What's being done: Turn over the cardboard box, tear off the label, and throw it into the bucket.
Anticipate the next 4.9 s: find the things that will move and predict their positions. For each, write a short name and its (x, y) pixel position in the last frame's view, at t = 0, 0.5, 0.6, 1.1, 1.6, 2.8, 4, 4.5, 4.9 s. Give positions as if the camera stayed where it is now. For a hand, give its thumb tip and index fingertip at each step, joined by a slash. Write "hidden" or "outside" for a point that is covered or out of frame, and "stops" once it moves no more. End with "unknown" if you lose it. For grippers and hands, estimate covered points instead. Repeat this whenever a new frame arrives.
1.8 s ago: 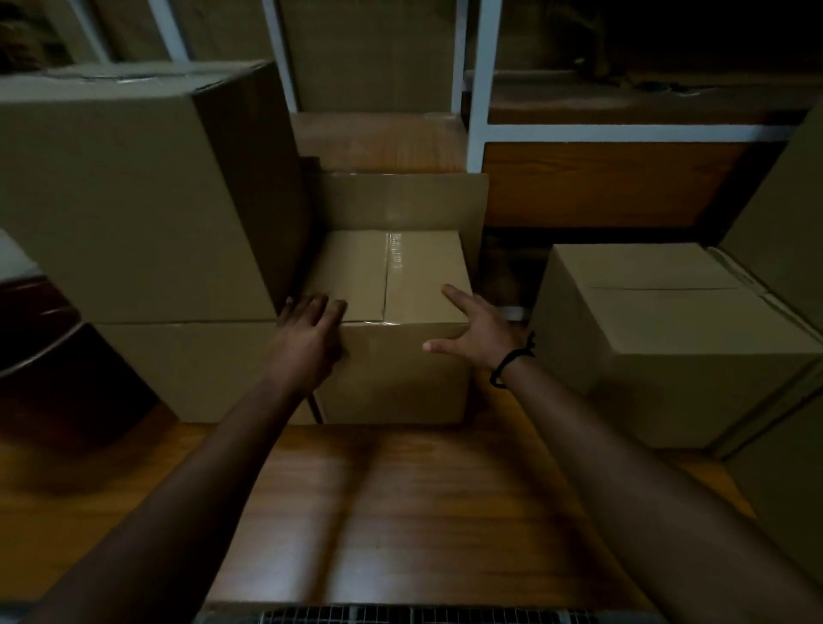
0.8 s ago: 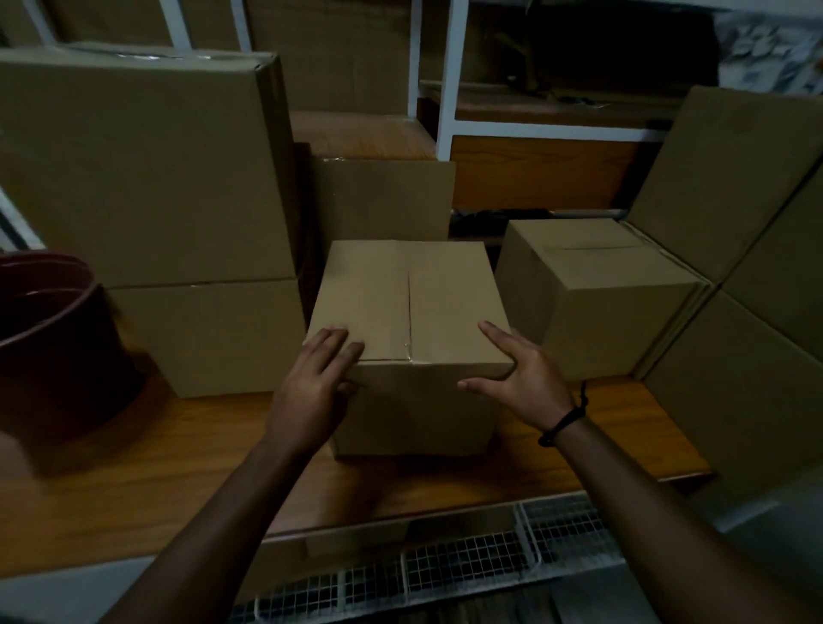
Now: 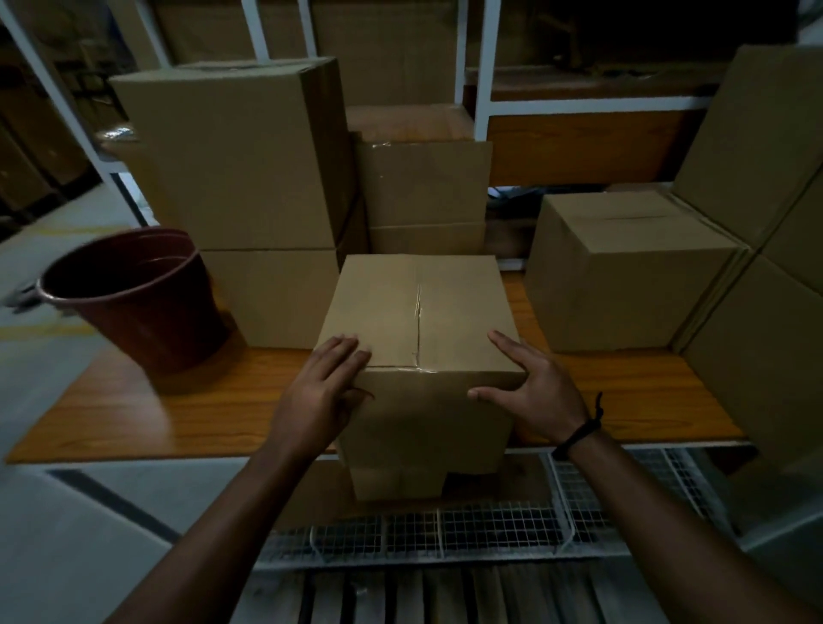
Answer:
small cardboard box: (419, 363) (411, 363) (410, 363) (390, 374) (387, 355) (380, 360) (411, 333) (412, 362) (400, 367)
left hand: (357, 398)/(363, 349) (371, 383)/(358, 333) (363, 379)/(350, 321) (336, 398)/(326, 339) (340, 373)/(321, 319) (320, 363)/(307, 312) (339, 336)/(343, 292) (343, 308)/(353, 289) (329, 396)/(335, 334)
right hand: (474, 394)/(491, 329) (470, 397)/(492, 334) (474, 399)/(490, 340) (465, 406)/(475, 347) (456, 379)/(464, 322) (448, 368)/(464, 309) (467, 333)/(485, 269) (448, 311)/(462, 280) (475, 379)/(476, 342)

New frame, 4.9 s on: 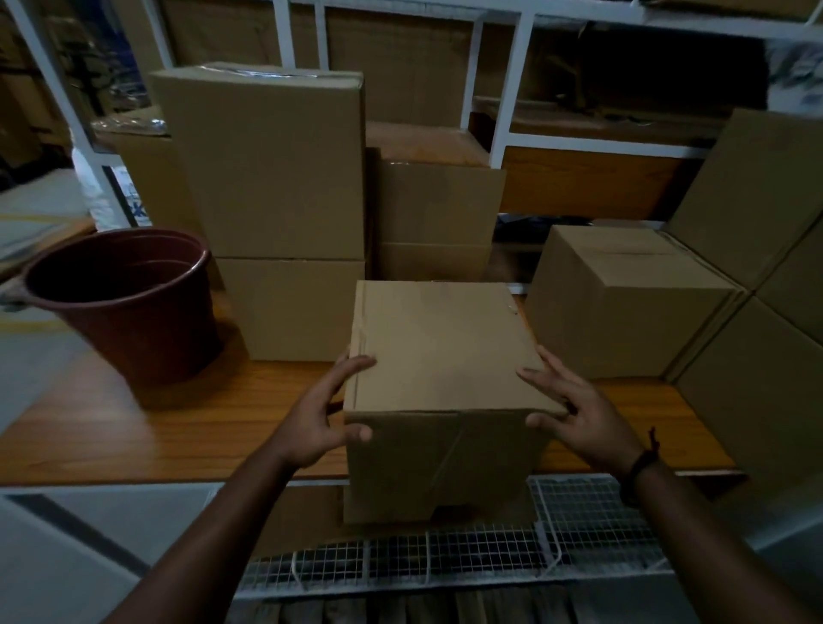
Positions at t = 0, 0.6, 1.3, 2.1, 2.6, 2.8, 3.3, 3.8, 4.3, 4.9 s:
small cardboard box: (445, 396) (440, 380) (455, 381) (446, 397) (447, 387) (448, 383) (453, 383) (449, 371) (443, 381) (438, 376)
left hand: (376, 426)/(374, 358) (383, 460)/(376, 400) (396, 348)/(381, 292) (397, 376)/(385, 335) (371, 468)/(346, 375) (384, 466)/(384, 398) (386, 377)/(384, 316) (380, 313)/(377, 292) (371, 319)/(376, 302) (376, 403)/(342, 336)
right hand: (526, 412)/(518, 373) (495, 425)/(516, 366) (518, 335)/(521, 286) (512, 402)/(507, 361) (519, 457)/(538, 388) (507, 443)/(512, 392) (531, 385)/(543, 310) (514, 318)/(514, 284) (503, 331)/(504, 308) (475, 408)/(467, 335)

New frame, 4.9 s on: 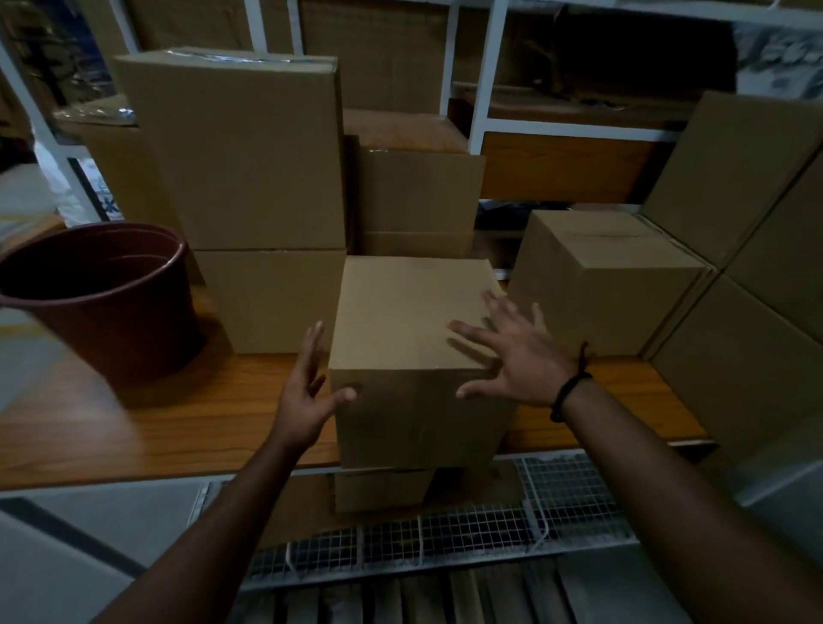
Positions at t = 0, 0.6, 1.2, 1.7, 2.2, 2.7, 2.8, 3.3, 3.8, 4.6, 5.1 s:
small cardboard box: (420, 360) (423, 346) (458, 349) (429, 370) stops
white barcode label: hidden (372, 304) (466, 289) (466, 326) (462, 322) stops
left hand: (360, 388)/(325, 325) (411, 382)/(375, 306) (415, 387)/(381, 331) (390, 389)/(372, 343) (380, 342)/(375, 322) (373, 338)/(376, 323) stops
right hand: (458, 390)/(449, 319) (471, 395)/(470, 316) (499, 358)/(498, 294) (486, 403)/(501, 345) (473, 330)/(484, 316) (470, 334)/(470, 311) (470, 334)/(471, 312) (474, 336)/(471, 314) (471, 337)/(459, 293) (471, 333)/(445, 308) (474, 348)/(473, 312)

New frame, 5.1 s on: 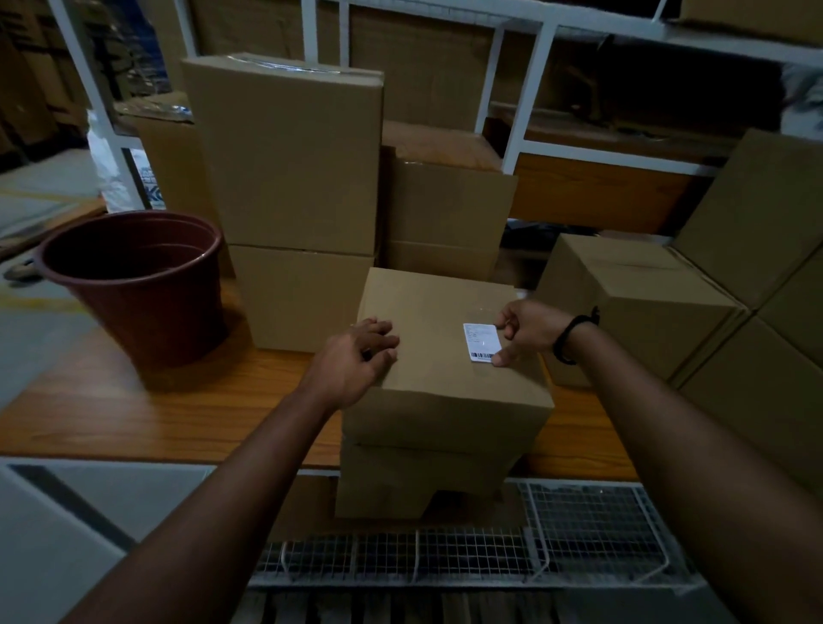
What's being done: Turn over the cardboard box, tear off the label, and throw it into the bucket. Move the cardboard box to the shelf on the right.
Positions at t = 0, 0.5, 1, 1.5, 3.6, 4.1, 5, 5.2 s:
left hand: (391, 347)/(397, 333) (392, 347)/(399, 333) (393, 348)/(400, 333) (394, 346)/(399, 331) (113, 285)/(113, 280) (235, 291)/(239, 279) (373, 361)/(386, 337) (373, 362)/(385, 338)
right hand: (494, 366)/(496, 331) (494, 367)/(496, 328) (496, 367)/(498, 330) (492, 335)/(501, 325) (153, 240)/(168, 242) (311, 255)/(325, 255) (453, 350)/(453, 320) (464, 338)/(451, 317)

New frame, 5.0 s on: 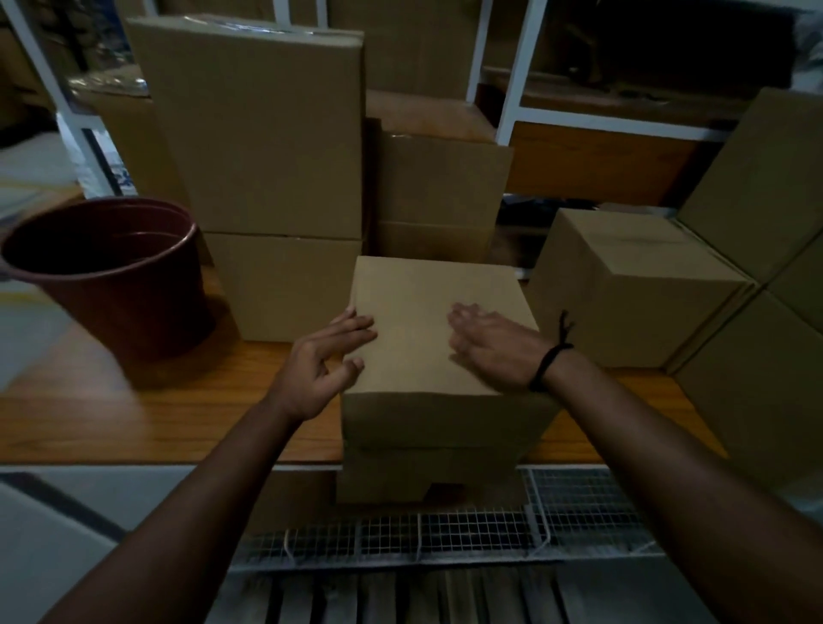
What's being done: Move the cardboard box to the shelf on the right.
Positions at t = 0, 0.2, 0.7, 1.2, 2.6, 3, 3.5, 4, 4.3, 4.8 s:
small cardboard box: (442, 373) (445, 375) (446, 374) (452, 377) (471, 351) (457, 369) (443, 382) (467, 394) (574, 412) (675, 395)
left hand: (362, 357)/(375, 329) (361, 358)/(374, 330) (356, 351)/(372, 331) (357, 347)/(376, 324) (396, 348)/(394, 292) (375, 300)/(391, 271) (374, 315)/(378, 278) (402, 337)/(401, 296) (525, 382)/(510, 327) (703, 382)/(668, 333)
right hand: (448, 341)/(447, 308) (459, 327)/(445, 305) (425, 341)/(425, 309) (525, 393)/(521, 360) (526, 345)/(544, 298) (513, 310)/(526, 277) (486, 317)/(503, 295) (506, 348)/(530, 324) (638, 380)/(653, 352) (790, 369)/(787, 344)

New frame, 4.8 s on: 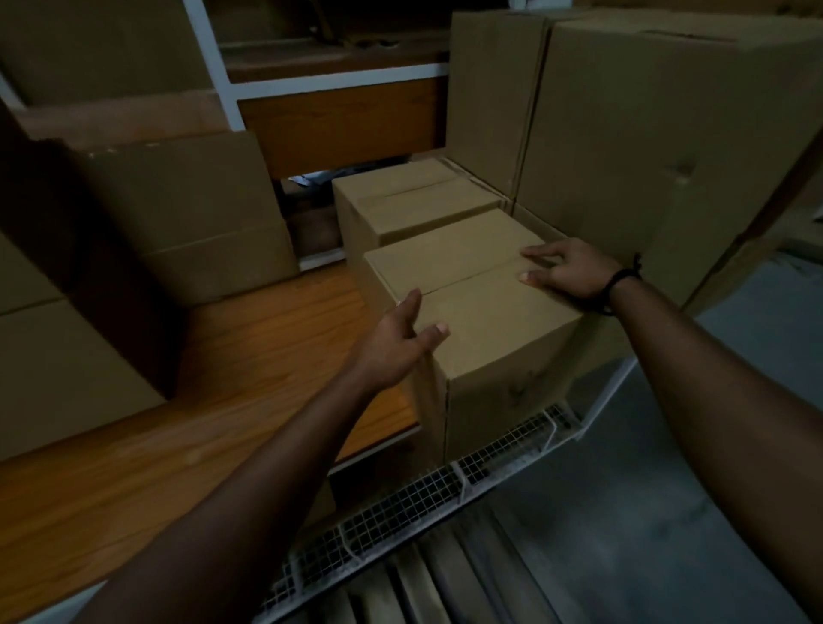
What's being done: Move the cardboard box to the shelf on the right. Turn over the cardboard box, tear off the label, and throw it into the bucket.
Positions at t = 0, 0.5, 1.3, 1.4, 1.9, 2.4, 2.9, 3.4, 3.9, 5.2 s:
small cardboard box: (482, 324) (485, 313) (475, 289) stops
cardboard box with shiny tape: (32, 219) (32, 219) (32, 219) (32, 219) (32, 219) outside outside (113, 197) (233, 382) (212, 389)
left hand: (443, 322)/(415, 283) (450, 281)/(425, 264) (346, 276)/(319, 248) (278, 279)/(252, 254) outside outside outside (17, 200)/outside (185, 435)/(107, 395) (101, 395)/(102, 354)
right hand: (519, 276)/(520, 252) (508, 267)/(510, 244) (388, 264)/(384, 224) (331, 272)/(325, 232) (18, 286)/outside outside outside (218, 162)/(231, 32) (321, 378)/(332, 305) (268, 342)/(279, 302)

